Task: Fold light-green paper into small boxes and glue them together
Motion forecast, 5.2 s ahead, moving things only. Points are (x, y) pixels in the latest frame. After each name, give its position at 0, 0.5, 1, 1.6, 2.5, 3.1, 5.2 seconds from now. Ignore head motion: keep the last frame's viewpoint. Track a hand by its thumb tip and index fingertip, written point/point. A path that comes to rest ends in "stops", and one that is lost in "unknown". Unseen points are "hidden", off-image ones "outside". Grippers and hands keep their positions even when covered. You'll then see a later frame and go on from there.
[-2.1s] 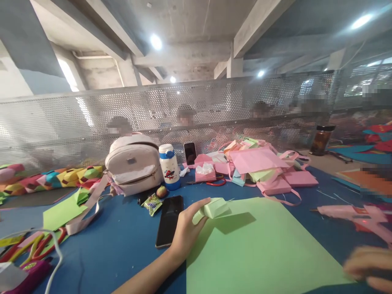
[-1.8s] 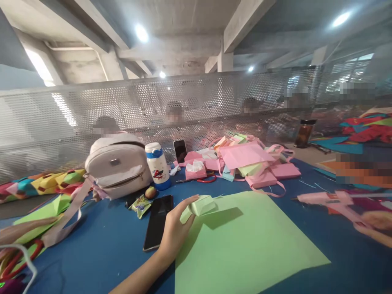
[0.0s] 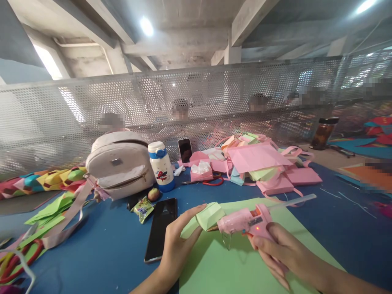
folded light-green paper box: (210, 216) (210, 215) (209, 215) (209, 213) (209, 211) (208, 211) (207, 208)
pink hot glue gun: (248, 223) (249, 222) (253, 220) (259, 217) (265, 218) (274, 227) (388, 228)
right hand: (252, 235)/(255, 248) (253, 234)/(260, 247) (258, 231)/(267, 244) (261, 229)/(277, 246) (266, 231)/(278, 250) (268, 240)/(276, 259) (354, 263)/(329, 240)

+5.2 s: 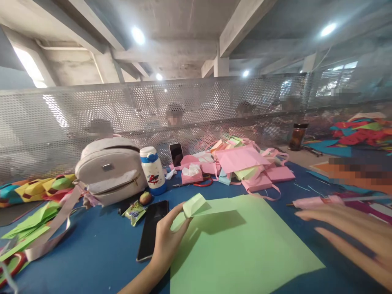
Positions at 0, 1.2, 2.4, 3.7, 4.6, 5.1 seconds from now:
folded light-green paper box: (196, 206) (196, 207) (197, 212) stops
left hand: (190, 216)/(188, 206) (187, 219)/(185, 202) (190, 225)/(194, 218) (191, 226)/(194, 219) (190, 226)/(193, 220) (188, 226)/(191, 222)
right hand: (305, 235)/(290, 221) (212, 205)/(214, 207) (210, 211)/(210, 214) stops

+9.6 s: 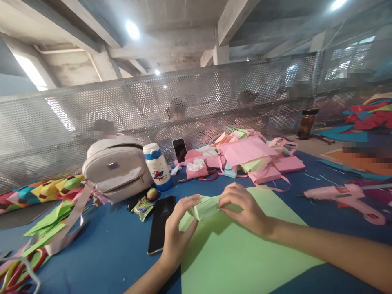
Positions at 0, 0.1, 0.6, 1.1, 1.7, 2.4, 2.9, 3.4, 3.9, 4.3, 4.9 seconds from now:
left hand: (195, 216)/(200, 204) (194, 216)/(200, 204) (193, 214)/(198, 203) (191, 213)/(200, 209) (193, 214)/(197, 205) (201, 222)/(203, 208) (206, 220)/(203, 207) (206, 221)/(204, 208) (202, 220)/(200, 205) (197, 216)/(200, 202) (196, 226)/(210, 220)
right hand: (220, 207)/(221, 208) (220, 207)/(221, 209) (221, 207)/(222, 210) (225, 201)/(222, 205) (224, 211)/(218, 201) (221, 214)/(221, 217) (219, 215)/(221, 218) (219, 214)/(221, 217) (221, 211)/(220, 215) (229, 197)/(226, 202) (227, 188)/(220, 188)

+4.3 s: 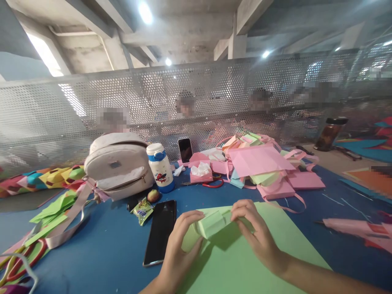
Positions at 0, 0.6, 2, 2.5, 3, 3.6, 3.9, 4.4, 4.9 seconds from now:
folded light-green paper box: (214, 222) (210, 227) (205, 237) (202, 236) (200, 233) (201, 232) (200, 229) stops
left hand: (199, 233)/(204, 219) (197, 246)/(214, 241) (201, 237)/(202, 221) (197, 236)/(201, 223) (195, 238)/(199, 222) (194, 237)/(200, 221) (195, 236)/(199, 222) (196, 234)/(198, 222) (198, 234)/(198, 222)
right hand: (237, 217)/(234, 223) (235, 205)/(226, 201) (224, 254)/(218, 216) (211, 249)/(204, 222) (209, 240)/(203, 219) (210, 238)/(205, 217) (213, 230)/(207, 214) (215, 226)/(208, 220) (214, 226)/(212, 224)

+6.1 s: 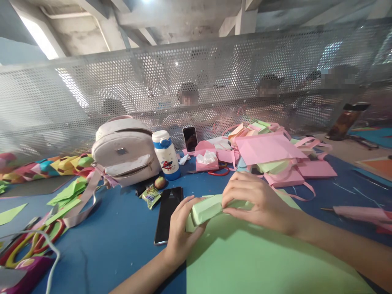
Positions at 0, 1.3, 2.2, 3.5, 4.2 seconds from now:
folded light-green paper box: (208, 209) (204, 199) (208, 196) (209, 200) (208, 199)
left hand: (202, 217)/(204, 201) (197, 208)/(190, 200) (211, 216)/(212, 217) (213, 220)/(212, 226) (215, 223)/(212, 227)
right hand: (223, 207)/(225, 210) (211, 214)/(211, 216) (214, 215)/(207, 216) (211, 215)/(208, 220) (212, 214)/(212, 222)

